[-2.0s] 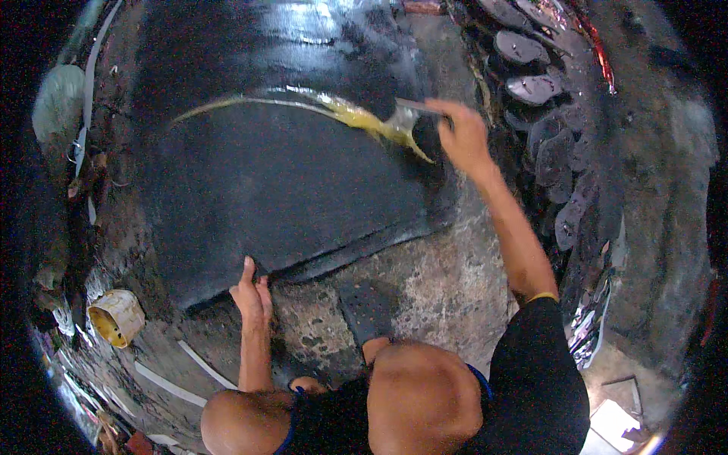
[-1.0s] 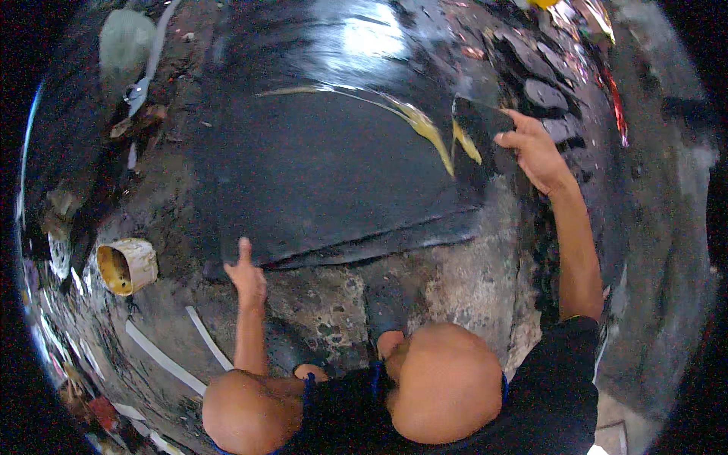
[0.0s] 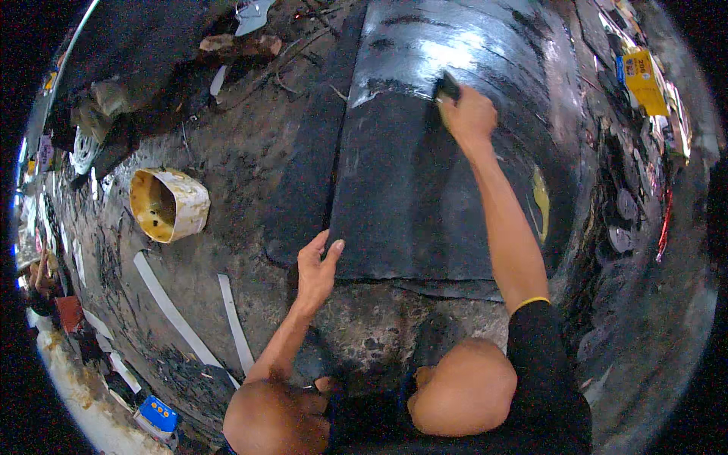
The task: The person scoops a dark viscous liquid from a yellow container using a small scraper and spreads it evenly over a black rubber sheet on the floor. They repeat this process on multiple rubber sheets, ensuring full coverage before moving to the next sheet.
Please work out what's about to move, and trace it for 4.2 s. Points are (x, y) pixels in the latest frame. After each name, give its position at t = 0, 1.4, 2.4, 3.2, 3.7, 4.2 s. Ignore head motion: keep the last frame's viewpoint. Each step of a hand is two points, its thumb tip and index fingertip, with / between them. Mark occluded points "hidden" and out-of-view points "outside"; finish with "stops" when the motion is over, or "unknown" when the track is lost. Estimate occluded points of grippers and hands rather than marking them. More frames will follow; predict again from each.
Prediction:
flat pink and black scraper: (448, 88) (374, 166) (111, 201) (100, 185) (564, 218) (546, 207)
glue-coated black rubber sheet: (449, 119) (454, 136) stops
left hand: (341, 243)/(339, 230) (325, 284)/(331, 277) (322, 321)/(317, 312) (327, 321)/(326, 315) (304, 319)/(305, 311) (292, 322)/(293, 316)
right hand: (446, 99)/(458, 93) (397, 171)/(379, 155) (95, 203)/(107, 176) (105, 209)/(107, 164) (565, 215)/(572, 213) (554, 219)/(547, 209)

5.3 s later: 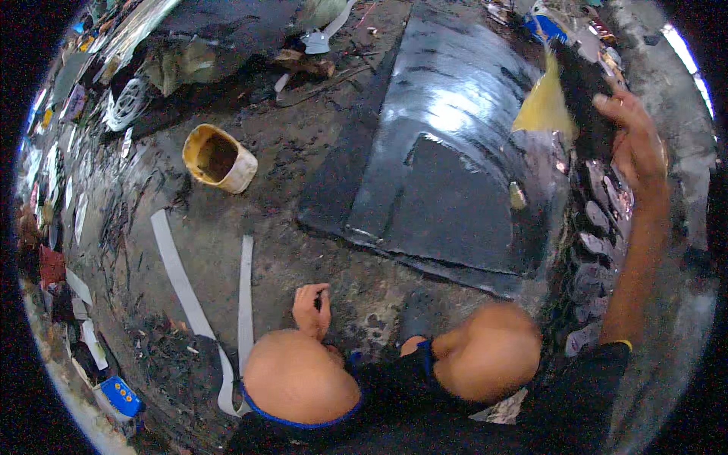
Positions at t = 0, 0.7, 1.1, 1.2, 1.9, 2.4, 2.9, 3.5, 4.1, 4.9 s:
flat pink and black scraper: (578, 100) (416, 136) (427, 141) (414, 125) (387, 241) (457, 143) (429, 224) (413, 143) (220, 178) (377, 193)
right hand: (602, 102)/(588, 82) (423, 149)/(420, 137) (434, 151)/(437, 141) (430, 131)/(424, 120) (413, 247)/(404, 232) (457, 142)/(461, 138) (443, 228)/(423, 217) (421, 138)/(408, 119) (235, 173)/(227, 173) (394, 200)/(384, 186)

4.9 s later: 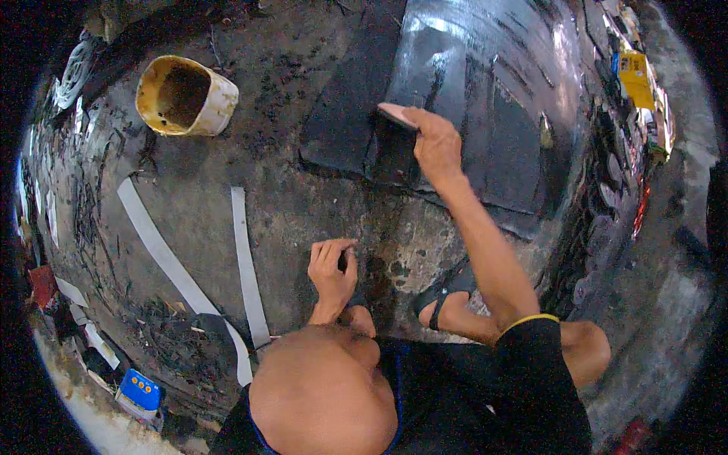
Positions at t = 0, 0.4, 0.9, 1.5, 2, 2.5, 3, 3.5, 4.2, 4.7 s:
flat pink and black scraper: (397, 117) (391, 173) (383, 187) (622, 141) (555, 161) (478, 65) (479, 168) (513, 172) (519, 80) (497, 126)
left hand: (347, 252)/(350, 243) (349, 251)/(353, 242) (347, 248)/(349, 240) (335, 249)/(337, 240) (324, 249)/(325, 240) (327, 255)/(328, 247) (311, 129)/(309, 120) (339, 63)/(338, 59) (365, 51)/(355, 38) (329, 44)/(328, 22)
right hand: (418, 128)/(407, 110) (406, 189)/(395, 168) (408, 195)/(396, 176) (625, 150)/(626, 133) (555, 160)/(557, 165) (488, 72)/(486, 64) (493, 179)/(484, 165) (519, 184)/(521, 165) (526, 91)/(523, 75) (509, 137)/(498, 122)

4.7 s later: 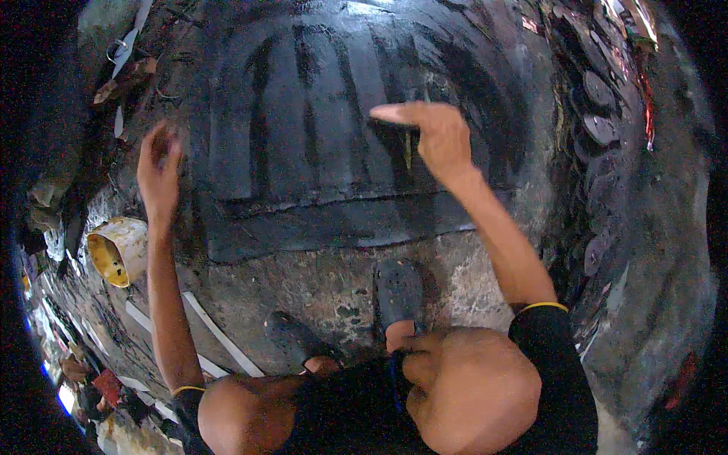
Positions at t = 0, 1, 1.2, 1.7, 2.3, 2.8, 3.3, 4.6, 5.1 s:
flat pink and black scraper: (394, 115) (408, 77) (432, 171) (478, 92) (466, 171) (434, 23) (267, 63) (224, 155) (238, 215)
left hand: (175, 146)/(165, 126) (296, 317)/(286, 306) (298, 315)/(290, 304) (298, 312)/(291, 304) (298, 316)/(291, 309) (300, 313)/(293, 309) (313, 316)/(307, 312) (315, 318)/(311, 315) (312, 313)/(307, 309)
right hand: (417, 119)/(392, 109) (435, 83)/(409, 73) (450, 178)/(427, 165) (490, 91)/(486, 83) (483, 170)/(463, 163) (452, 28)/(431, 18) (290, 56)/(274, 53) (247, 143)/(218, 141) (259, 203)/(252, 190)

